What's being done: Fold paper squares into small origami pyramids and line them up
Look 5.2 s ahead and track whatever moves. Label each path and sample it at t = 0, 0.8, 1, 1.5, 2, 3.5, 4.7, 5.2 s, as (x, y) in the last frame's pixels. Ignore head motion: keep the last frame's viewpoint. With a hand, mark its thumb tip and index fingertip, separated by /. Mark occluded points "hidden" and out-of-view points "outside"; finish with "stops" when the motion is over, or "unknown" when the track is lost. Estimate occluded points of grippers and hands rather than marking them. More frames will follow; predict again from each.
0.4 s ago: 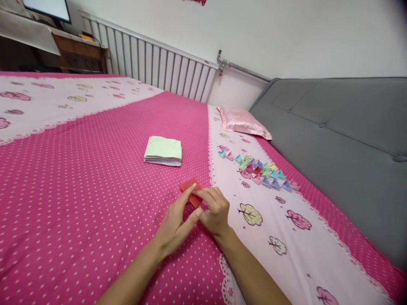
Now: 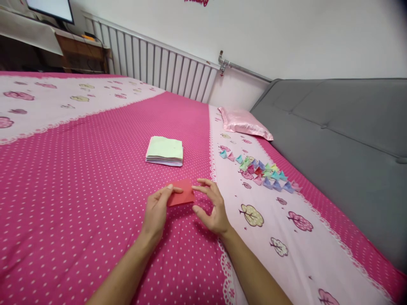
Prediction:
red origami paper: (181, 194) (183, 204) (183, 204) (183, 204) (184, 205) (189, 196) (193, 202) (188, 217)
left hand: (175, 186)/(182, 190) (176, 187)/(180, 202) (176, 187)/(179, 202) (176, 188)/(180, 202) (177, 188)/(181, 204) (187, 200)/(189, 191) (191, 197)/(188, 182) (190, 196)/(189, 204)
right hand: (195, 208)/(192, 189) (199, 208)/(190, 198) (197, 206)/(189, 199) (197, 205)/(190, 199) (195, 207)/(189, 201) (198, 197)/(193, 194) (197, 197)/(200, 185) (190, 207)/(190, 204)

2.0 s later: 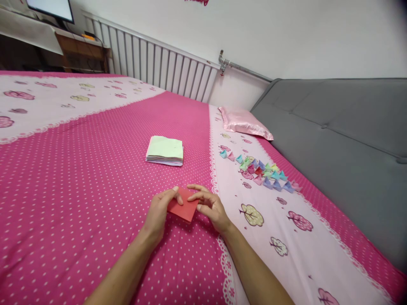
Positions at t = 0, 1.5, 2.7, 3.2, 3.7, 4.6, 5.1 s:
red origami paper: (184, 204) (189, 196) (193, 201) (188, 216) (187, 212) (190, 208) (185, 206)
left hand: (177, 187)/(181, 204) (188, 200)/(189, 191) (191, 196)/(189, 181) (190, 196)/(189, 204) (186, 192)/(187, 200) stops
right hand: (196, 207)/(190, 201) (198, 196)/(194, 193) (198, 197)/(200, 185) (190, 206)/(190, 204) (193, 201)/(189, 196) (204, 196)/(194, 190) (194, 203)/(191, 199)

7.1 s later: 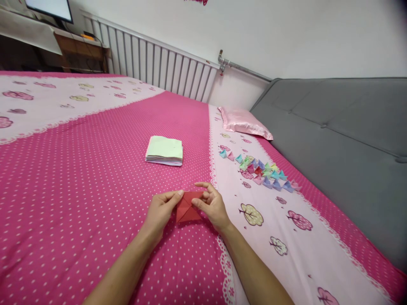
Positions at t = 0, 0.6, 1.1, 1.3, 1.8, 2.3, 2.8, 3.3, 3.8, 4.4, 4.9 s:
red origami paper: (188, 208) (190, 201) (191, 196) (192, 196) (193, 203) (189, 195) (187, 193) (187, 192) (187, 191) (188, 190) (189, 195)
left hand: (186, 192)/(191, 196) (189, 200)/(186, 202) (188, 196)/(189, 196) (190, 200)/(191, 197) (193, 205)/(193, 203) (190, 199)/(189, 196) (188, 198)/(186, 196) (191, 199)/(192, 196) (191, 199)/(187, 202) (188, 197)/(187, 196) (185, 198)/(187, 197)
right hand: (193, 200)/(196, 186) (193, 201)/(196, 189) (203, 190)/(205, 182) (204, 188)/(205, 182) (198, 194)/(203, 186) (201, 192)/(196, 192) (195, 197)/(194, 187) (196, 196)/(192, 191) (196, 196)/(196, 193) (200, 190)/(199, 190) (201, 190)/(195, 192)

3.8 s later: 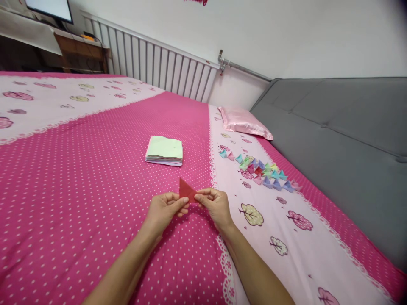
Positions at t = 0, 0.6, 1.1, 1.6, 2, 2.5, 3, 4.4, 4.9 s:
red origami paper: (187, 191) (188, 191) (189, 195) (190, 199) (189, 198) (189, 199) (189, 199) (202, 200) (198, 201)
left hand: (191, 199)/(187, 203) (188, 198)/(187, 196) (185, 198)/(187, 197) (184, 198)/(189, 197) (184, 198)/(187, 196) (185, 198)/(188, 197) (184, 199)/(188, 197) (201, 208)/(199, 193) (195, 213)/(200, 193)

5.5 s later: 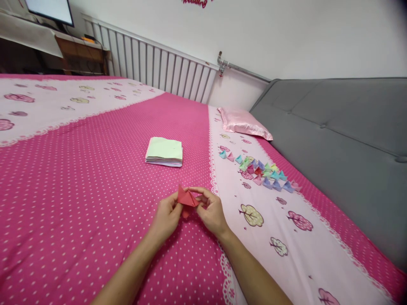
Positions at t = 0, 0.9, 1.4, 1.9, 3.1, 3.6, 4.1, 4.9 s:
red origami paper: (187, 199) (192, 197) (190, 196) (191, 196) (194, 205) (196, 205) (193, 212) (186, 201)
left hand: (188, 199)/(192, 201) (187, 197)/(190, 190) (195, 203)/(189, 191) (193, 200)/(186, 182) (202, 213)/(197, 218) (203, 213)/(199, 217) (197, 204)/(195, 213) (186, 195)/(189, 201)
right hand: (192, 202)/(189, 189) (198, 199)/(196, 193) (196, 201)/(195, 196) (195, 199)/(202, 182) (198, 194)/(199, 200) (199, 193)/(199, 199) (194, 196)/(191, 198) (190, 207)/(185, 200)

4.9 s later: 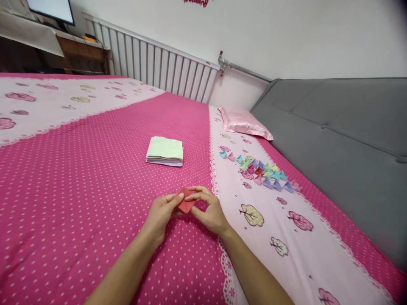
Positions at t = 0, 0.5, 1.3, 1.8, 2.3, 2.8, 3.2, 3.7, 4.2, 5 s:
left hand: (186, 194)/(190, 200) (188, 196)/(192, 203) (187, 195)/(194, 196) (194, 199)/(199, 200) (191, 195)/(197, 199) (192, 198)/(194, 197) (191, 197)/(193, 202) (194, 200)/(195, 198) (190, 197)/(193, 205) (192, 199)/(190, 198)
right hand: (191, 206)/(186, 199) (191, 203)/(189, 199) (191, 200)/(189, 198) (194, 197)/(191, 197) (195, 196)/(198, 195) (194, 199)/(198, 202) (189, 206)/(194, 205) (197, 197)/(197, 198) (197, 197)/(197, 197) (189, 205)/(195, 205)

